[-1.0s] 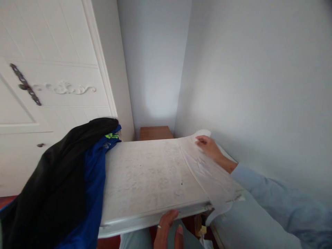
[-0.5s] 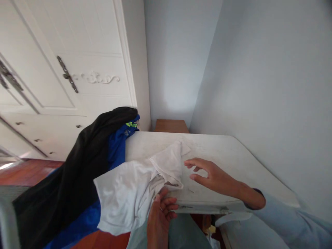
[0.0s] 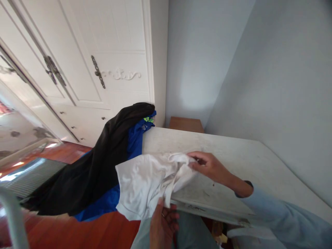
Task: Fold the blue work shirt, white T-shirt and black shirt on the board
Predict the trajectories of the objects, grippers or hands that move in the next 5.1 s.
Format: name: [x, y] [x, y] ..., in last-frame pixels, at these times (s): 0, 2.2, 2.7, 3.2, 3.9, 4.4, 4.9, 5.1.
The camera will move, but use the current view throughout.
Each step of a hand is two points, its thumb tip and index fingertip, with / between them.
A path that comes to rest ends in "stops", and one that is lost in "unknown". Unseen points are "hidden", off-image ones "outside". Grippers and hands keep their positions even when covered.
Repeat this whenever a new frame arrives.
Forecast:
white T-shirt: [150, 183] [55, 151] [87, 182] [147, 135] stops
right hand: [191, 163]/[188, 160] outside [138, 127]/[139, 125] [195, 149]/[193, 148] [206, 144]/[204, 146] [205, 145]/[205, 147] [214, 143]/[215, 142] [215, 143]/[216, 142]

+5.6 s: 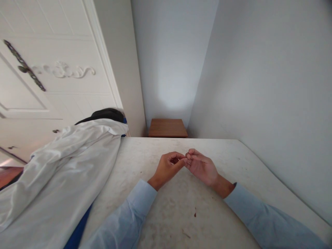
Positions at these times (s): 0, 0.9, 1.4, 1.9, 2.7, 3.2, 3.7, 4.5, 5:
left hand: [187, 159]/[186, 161] [182, 157]/[184, 161] [176, 160]/[178, 165] [176, 151]/[176, 154] [174, 162]/[179, 163] [181, 159]/[182, 165] [186, 167]/[184, 166] [186, 164]/[183, 162] [186, 164]/[183, 163]
right hand: [191, 156]/[191, 154] [186, 158]/[187, 156] [183, 162]/[182, 158] [187, 160]/[187, 156] [189, 161]/[189, 157] [196, 162]/[197, 159] [194, 163]/[195, 161] [190, 162]/[189, 159] [190, 163]/[189, 160]

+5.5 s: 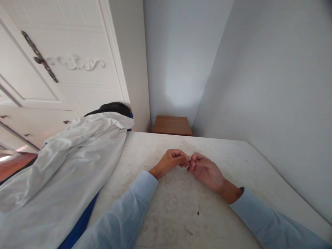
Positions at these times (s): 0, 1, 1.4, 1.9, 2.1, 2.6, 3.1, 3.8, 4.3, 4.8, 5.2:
right hand: [194, 163]/[195, 161] [196, 164]/[192, 158] [195, 164]/[192, 158] [194, 164]/[192, 157] [194, 163]/[192, 157] [193, 164]/[191, 157] stops

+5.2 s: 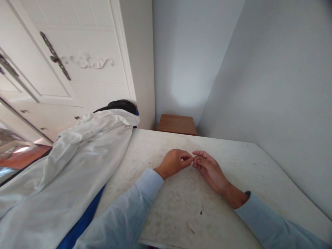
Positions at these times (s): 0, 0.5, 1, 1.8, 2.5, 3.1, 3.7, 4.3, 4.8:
left hand: [191, 160]/[193, 163] [190, 162]/[192, 163] [192, 163]/[194, 164] [190, 165]/[192, 167] [190, 162]/[192, 164] [192, 162]/[195, 164] [191, 164]/[190, 165] [190, 157]/[189, 157] [186, 150]/[185, 152]
right hand: [196, 158]/[194, 154] [196, 159]/[195, 154] [198, 160]/[195, 154] [195, 164]/[192, 156] [197, 162]/[193, 155] [197, 161]/[195, 155] [195, 162]/[193, 156] [201, 161]/[196, 153] [205, 159]/[199, 154]

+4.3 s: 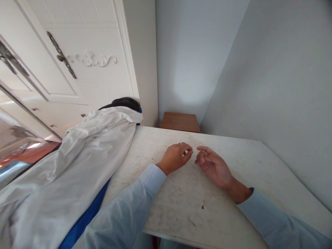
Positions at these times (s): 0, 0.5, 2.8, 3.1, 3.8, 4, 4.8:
white T-shirt: [84, 168] [84, 168] [226, 194] [204, 190] [192, 168] [190, 169] [183, 165]
left hand: [192, 153]/[191, 153] [188, 147]/[187, 149] [164, 65]/[163, 75] [167, 134]/[164, 128] [156, 131]/[154, 130] [156, 137]/[152, 130] [133, 122]/[126, 120]

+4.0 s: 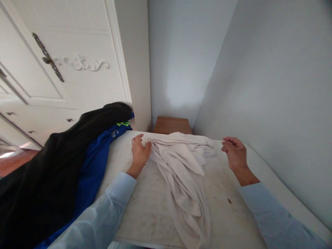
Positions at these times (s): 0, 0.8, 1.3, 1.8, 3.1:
white T-shirt: [183, 173] [175, 169] [179, 173] [184, 190] [183, 190]
left hand: [149, 142]/[144, 135] [124, 128]/[117, 126] [142, 142]/[136, 135] [130, 132]/[132, 133] [148, 139]/[146, 142]
right hand: [222, 141]/[225, 140] [220, 143]/[219, 143] [216, 143]/[211, 144] [222, 178]/[219, 180] [211, 148]/[208, 143]

